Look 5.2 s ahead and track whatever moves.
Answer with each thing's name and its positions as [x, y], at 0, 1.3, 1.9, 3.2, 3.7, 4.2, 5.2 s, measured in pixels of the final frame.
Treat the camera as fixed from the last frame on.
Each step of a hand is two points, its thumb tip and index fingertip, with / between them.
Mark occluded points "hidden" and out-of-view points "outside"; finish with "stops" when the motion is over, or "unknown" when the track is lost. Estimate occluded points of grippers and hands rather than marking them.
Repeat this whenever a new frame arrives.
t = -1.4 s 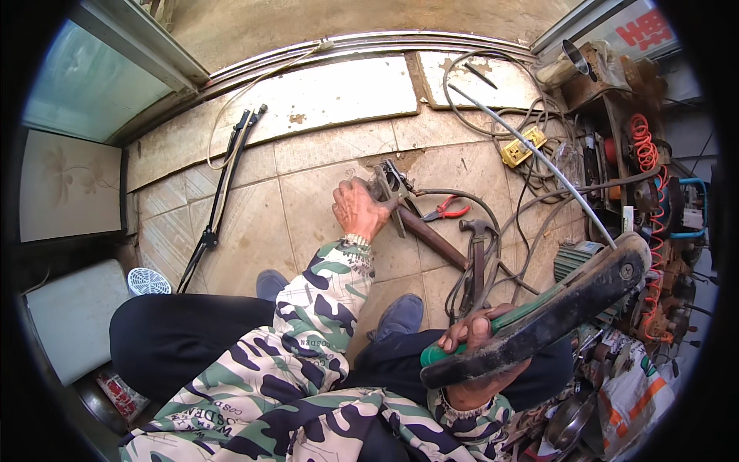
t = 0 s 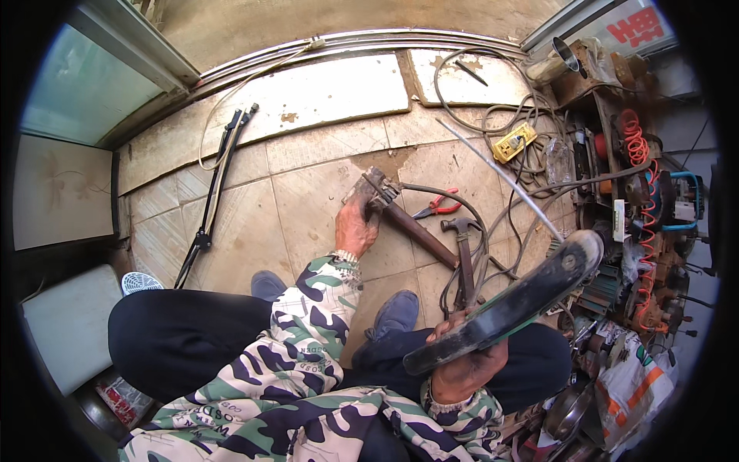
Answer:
green and black welding electrode holder with rod: [508, 306] [440, 371] [430, 343] [405, 315] [405, 314] [410, 317] [432, 330]
right hand: [453, 321]/[471, 311] [407, 342]/[433, 338] [404, 337]/[426, 333] [380, 338]/[416, 318] [382, 337]/[414, 318] [391, 343]/[413, 320] [404, 332]/[422, 328]

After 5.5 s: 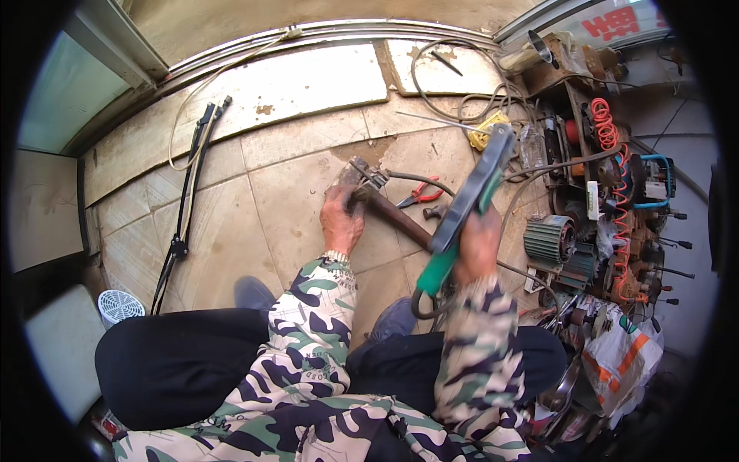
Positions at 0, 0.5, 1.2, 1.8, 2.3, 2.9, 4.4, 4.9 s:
green and black welding electrode holder with rod: [471, 202] [468, 137] [437, 123] stops
metal clamp assembly with protruding pin: [368, 182] [368, 188] [364, 179] [378, 182] [379, 193] stops
left hand: [361, 202]/[359, 188] [360, 211]/[358, 191] [370, 202]/[360, 193] [380, 210]/[372, 195] [342, 181]/[348, 174] stops
right hand: [460, 203]/[458, 203] [465, 123]/[461, 128] [384, 208]/[399, 183] [361, 204]/[381, 171] [367, 205]/[397, 172] stops

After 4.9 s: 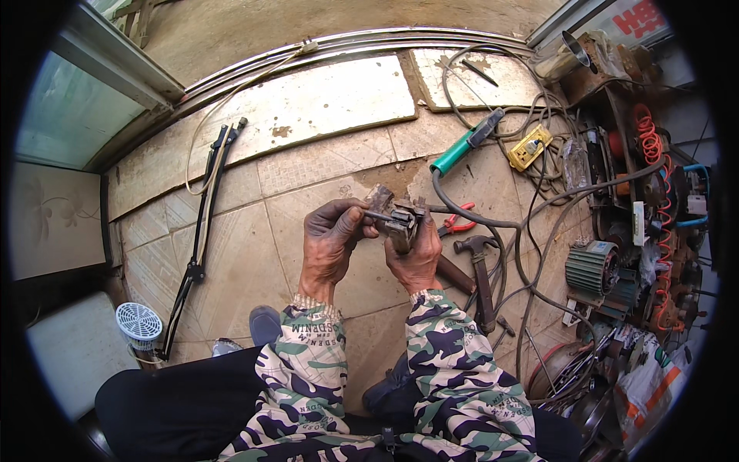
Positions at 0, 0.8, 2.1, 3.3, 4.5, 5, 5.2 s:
left hand: [353, 212]/[361, 203] [353, 210]/[362, 206] [349, 211]/[360, 206] [358, 221]/[367, 218] [354, 212]/[366, 207] stops
right hand: [389, 235]/[424, 199] [372, 236]/[414, 202] [379, 241]/[415, 202] [383, 233]/[427, 201] [393, 232]/[425, 202] stops

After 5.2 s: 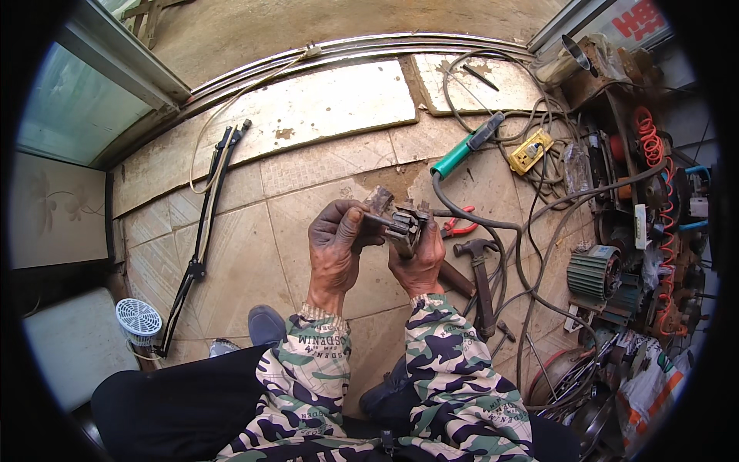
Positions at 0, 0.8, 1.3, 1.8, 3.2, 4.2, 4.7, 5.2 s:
green and black welding electrode holder with rod: [469, 144] [469, 144] [469, 144] [469, 144] [469, 144] [479, 142] [698, 176] [519, 434]
metal clamp assembly with protruding pin: [403, 229] [399, 228] [393, 230] [394, 230] [387, 215] [386, 225] [395, 215] [401, 227]
left hand: [352, 212]/[362, 208] [343, 211]/[356, 209] [340, 213]/[352, 212] [349, 217]/[357, 210] [389, 242]/[381, 219] [385, 248]/[383, 218] [398, 237]/[386, 222] [405, 244]/[393, 234]
right hand: [392, 233]/[427, 205] [389, 235]/[426, 204] [386, 235]/[425, 207] [385, 237]/[422, 207] [458, 219]/[467, 210] [462, 146]/[466, 149] [701, 172]/[653, 152] [469, 409]/[504, 385]

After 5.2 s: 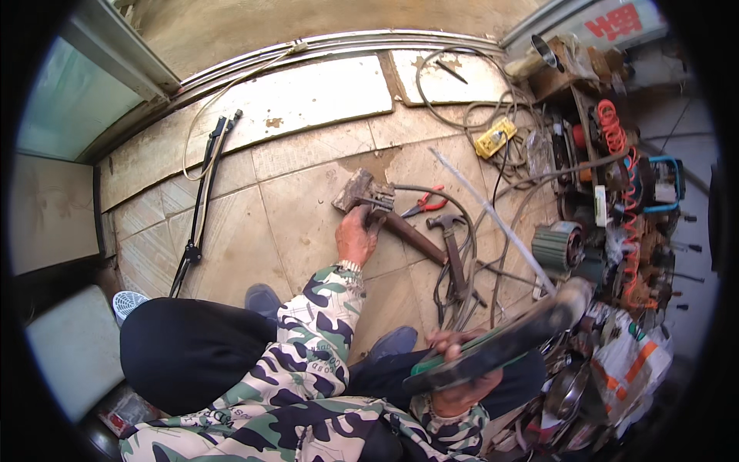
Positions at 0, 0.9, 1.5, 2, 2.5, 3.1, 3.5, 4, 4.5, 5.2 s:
green and black welding electrode holder with rod: [497, 344] [435, 352] [424, 332] [421, 330] [420, 329] [419, 328] [416, 329] [418, 327] [433, 316] [428, 274]
right hand: [453, 344]/[479, 324] [398, 347]/[427, 335] [389, 347]/[421, 325] [390, 346]/[419, 322] [388, 344]/[420, 321] [387, 345]/[419, 322] [388, 347]/[415, 323] [385, 344]/[418, 318] [414, 333]/[429, 315] [417, 288]/[427, 274]

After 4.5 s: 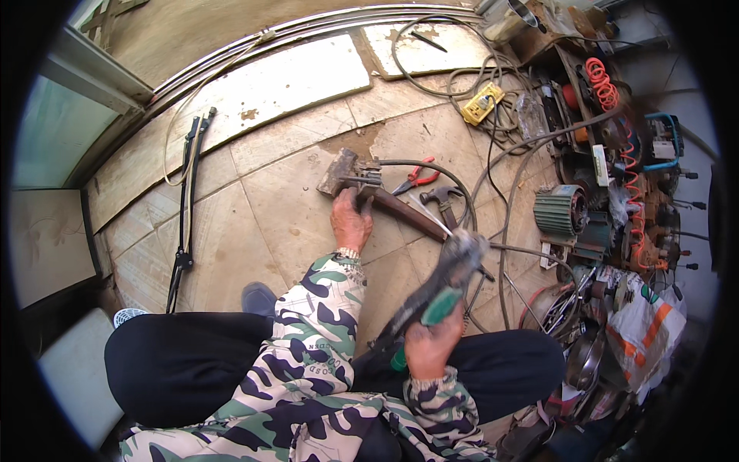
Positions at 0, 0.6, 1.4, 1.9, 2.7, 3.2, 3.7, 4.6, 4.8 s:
green and black welding electrode holder with rod: [436, 298] [427, 253] [426, 251] [427, 326] [420, 311] stops
right hand: [420, 317]/[434, 296] [418, 268]/[427, 252] [419, 266]/[429, 251] [395, 331]/[425, 318] [393, 332]/[417, 306] stops

